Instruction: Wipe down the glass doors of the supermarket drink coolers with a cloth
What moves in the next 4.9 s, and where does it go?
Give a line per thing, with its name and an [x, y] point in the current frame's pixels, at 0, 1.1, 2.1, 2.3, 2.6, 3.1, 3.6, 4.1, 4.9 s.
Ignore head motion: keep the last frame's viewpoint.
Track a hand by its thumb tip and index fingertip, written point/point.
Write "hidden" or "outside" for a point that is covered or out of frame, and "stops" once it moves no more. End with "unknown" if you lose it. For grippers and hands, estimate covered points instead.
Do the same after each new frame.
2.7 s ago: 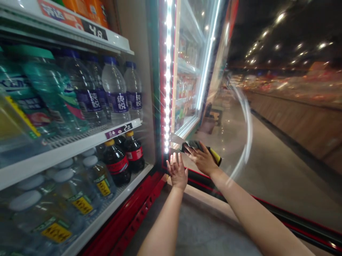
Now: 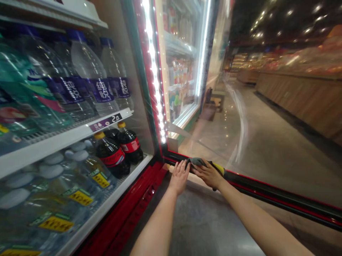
dark grey and yellow cloth: [206, 167] [297, 194] outside outside outside outside outside hidden hidden
left hand: [184, 177]/[190, 163] [253, 192]/[270, 187] [286, 202]/[305, 196] [302, 194]/[329, 189] [314, 179]/outside [317, 178]/outside outside unknown
right hand: [200, 174]/[190, 170] [281, 197]/[269, 190] outside/[341, 207] outside outside outside outside unknown

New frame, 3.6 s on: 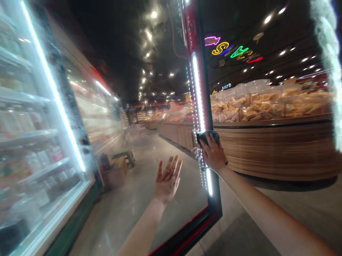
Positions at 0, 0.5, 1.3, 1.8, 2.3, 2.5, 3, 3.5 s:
dark grey and yellow cloth: [208, 140] [202, 101] [197, 39] outside outside outside outside outside
red-framed glass cooler door: [110, 117] [110, 117] [110, 117] [110, 117] [110, 117] [110, 117] [110, 117] outside
left hand: [179, 177]/[182, 162] [183, 137]/[191, 123] [170, 63]/[178, 42] outside outside outside outside outside
right hand: [204, 150]/[199, 140] [197, 113]/[192, 101] [193, 51]/[186, 37] outside outside outside outside outside

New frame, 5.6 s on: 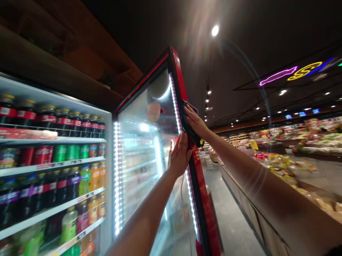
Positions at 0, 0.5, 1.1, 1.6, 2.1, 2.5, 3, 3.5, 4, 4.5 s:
dark grey and yellow cloth: [191, 122] [207, 182] outside [215, 215] [213, 252] outside outside hidden outside outside
red-framed glass cooler door: [151, 188] [154, 200] [148, 194] [148, 187] [148, 201] [118, 236] outside outside outside outside
left hand: [190, 150]/[186, 134] [196, 189]/[192, 167] outside/[209, 230] [208, 244]/[212, 214] [195, 249]/[200, 215] outside/[138, 253] unknown
right hand: [185, 117]/[182, 107] [201, 177]/[193, 161] outside [213, 201]/[207, 189] [204, 216]/[194, 213] outside outside unknown

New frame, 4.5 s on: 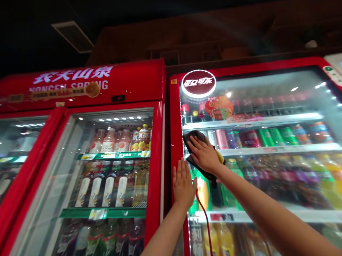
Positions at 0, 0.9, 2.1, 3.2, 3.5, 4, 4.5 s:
dark grey and yellow cloth: [201, 151] [231, 147] [273, 137] outside outside outside outside
left hand: [193, 176]/[186, 161] [198, 175]/[197, 159] [259, 166]/[255, 149] [339, 167]/[337, 149] outside outside outside
right hand: [191, 153]/[186, 143] [217, 142]/[219, 132] [266, 138]/[259, 128] outside outside/[337, 114] outside outside/[336, 87]

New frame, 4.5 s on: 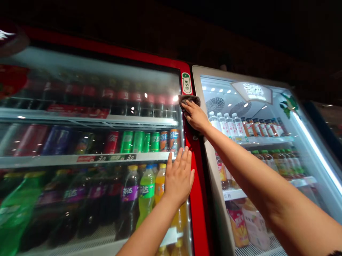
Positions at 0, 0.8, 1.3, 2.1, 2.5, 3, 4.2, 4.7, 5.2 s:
dark grey and yellow cloth: [190, 110] [213, 129] [213, 130] [213, 119] [218, 110] [224, 121] [249, 113] [258, 112] [266, 114]
left hand: [195, 170]/[192, 152] [203, 170]/[203, 152] [202, 170]/[202, 152] [212, 144]/[207, 131] [212, 144]/[209, 131] [213, 144]/[211, 131] [249, 142]/[246, 130] [260, 145]/[258, 132] [260, 145]/[259, 132]
right hand: [186, 115]/[181, 105] [204, 130]/[200, 120] [204, 131]/[200, 121] [204, 118]/[197, 110] [208, 107]/[206, 100] [215, 118]/[212, 110] [243, 115]/[238, 108] [253, 113]/[247, 106] [260, 114]/[255, 108]

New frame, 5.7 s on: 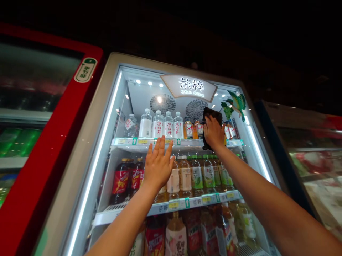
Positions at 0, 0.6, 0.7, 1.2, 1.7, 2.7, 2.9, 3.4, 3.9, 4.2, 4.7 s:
dark grey and yellow cloth: [213, 125] [208, 129] [205, 126] [223, 131] [216, 129] [228, 129] [241, 122] [254, 123] [259, 128] [260, 130] [264, 138]
left hand: [172, 156]/[173, 140] [208, 163]/[205, 147] [208, 162]/[205, 147] [208, 163]/[206, 146] [209, 163]/[207, 146] [220, 162]/[224, 146] [238, 169]/[242, 153] [239, 170]/[246, 155] stops
right hand: [204, 124]/[203, 116] [202, 130]/[198, 121] [200, 127]/[195, 119] [216, 131]/[213, 123] [211, 129]/[207, 120] [224, 129]/[219, 121] [235, 123]/[231, 116] [249, 125]/[245, 118] [254, 129]/[252, 121] [256, 130]/[253, 123] [258, 138]/[255, 131]

